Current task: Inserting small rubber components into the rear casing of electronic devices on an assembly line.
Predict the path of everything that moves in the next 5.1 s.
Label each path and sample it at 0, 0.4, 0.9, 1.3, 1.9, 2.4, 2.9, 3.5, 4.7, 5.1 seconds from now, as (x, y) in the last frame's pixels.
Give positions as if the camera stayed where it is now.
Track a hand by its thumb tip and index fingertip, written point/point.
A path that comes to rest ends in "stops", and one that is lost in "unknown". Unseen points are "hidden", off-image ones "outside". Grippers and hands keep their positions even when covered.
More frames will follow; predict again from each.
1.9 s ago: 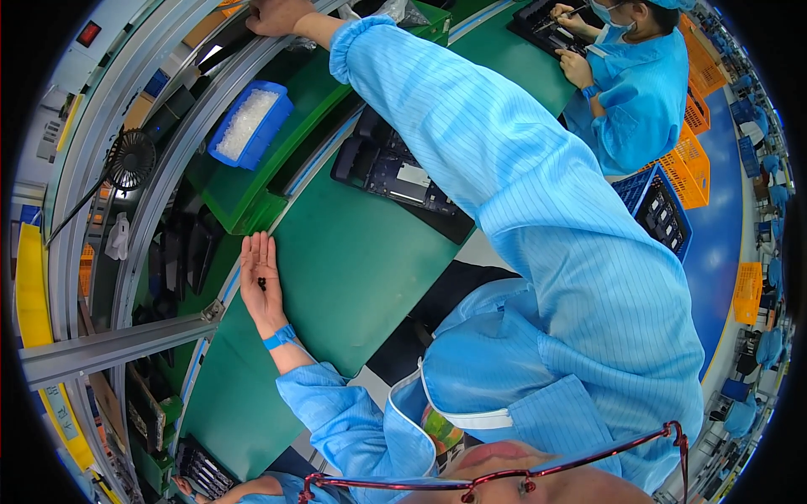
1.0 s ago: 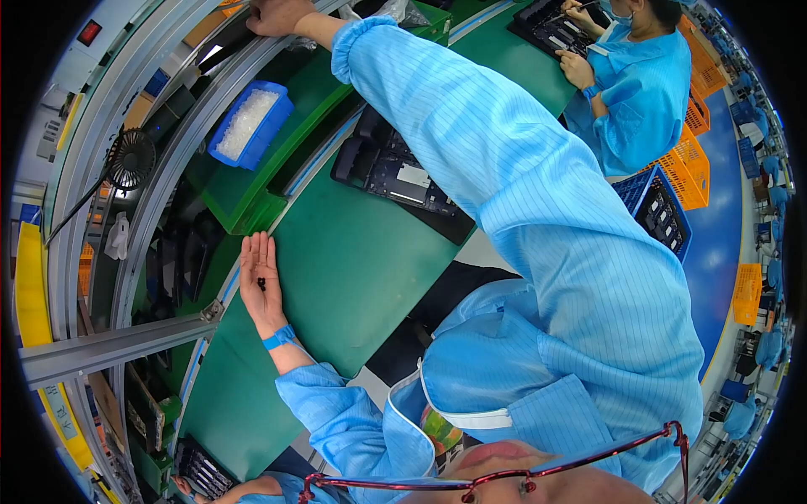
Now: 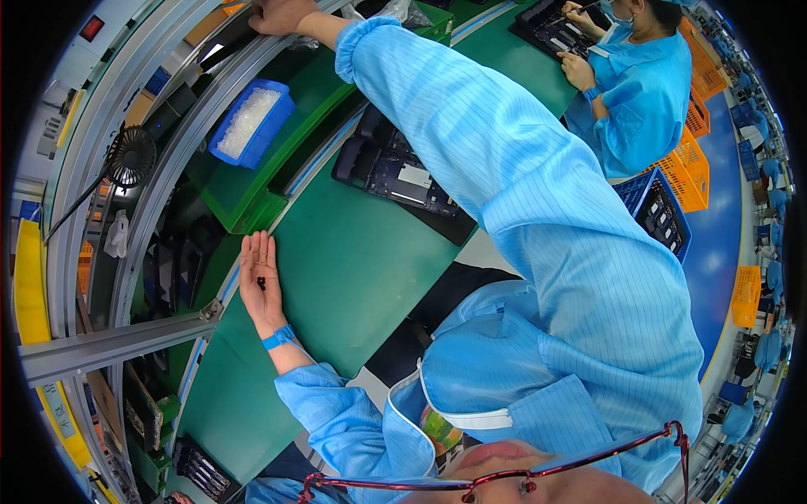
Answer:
right hand: (245, 21)/(251, 5) (246, 21)/(252, 6) (246, 21)/(252, 9) (246, 21)/(251, 9) (246, 21)/(251, 9) (247, 19)/(251, 6) (246, 23)/(250, 8) (248, 20)/(253, 11) (241, 28)/(243, 16) (267, 8)/(261, 1)

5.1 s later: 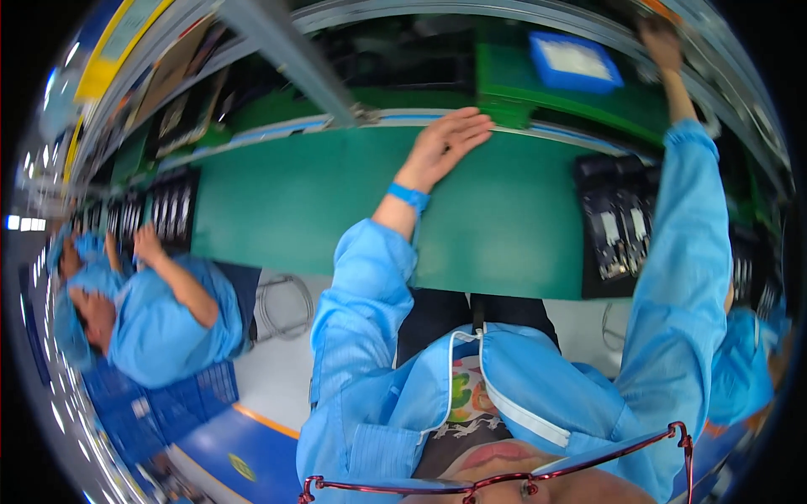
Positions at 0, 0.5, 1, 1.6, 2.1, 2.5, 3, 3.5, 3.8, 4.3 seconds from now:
left hand: (463, 116)/(477, 110) (478, 116)/(491, 109) (478, 113)/(493, 107) (476, 112)/(491, 108) (476, 113)/(490, 111) (476, 113)/(490, 111) (479, 116)/(490, 110) (441, 106)/(460, 100) (441, 102)/(468, 94) (432, 100)/(474, 97)
right hand: (641, 18)/(641, 9) (655, 24)/(661, 19) (658, 24)/(662, 21) (659, 24)/(662, 22) (661, 27)/(660, 21) (659, 28)/(659, 23) (657, 25)/(660, 18) (645, 22)/(650, 19) (650, 22)/(655, 18) (586, 59)/(586, 51)

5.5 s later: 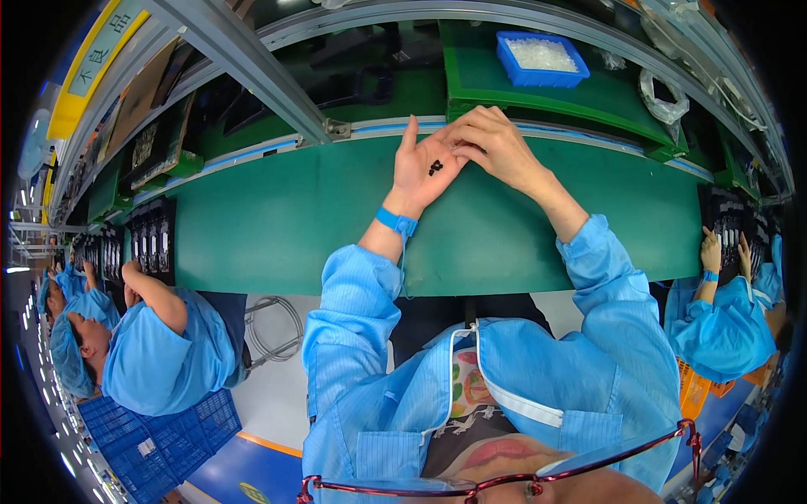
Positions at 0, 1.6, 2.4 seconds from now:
left hand: (410, 113)/(471, 121) (448, 129)/(477, 130) (445, 130)/(482, 138)
right hand: (458, 150)/(453, 141) (538, 47)/(533, 42) (471, 144)/(465, 138)

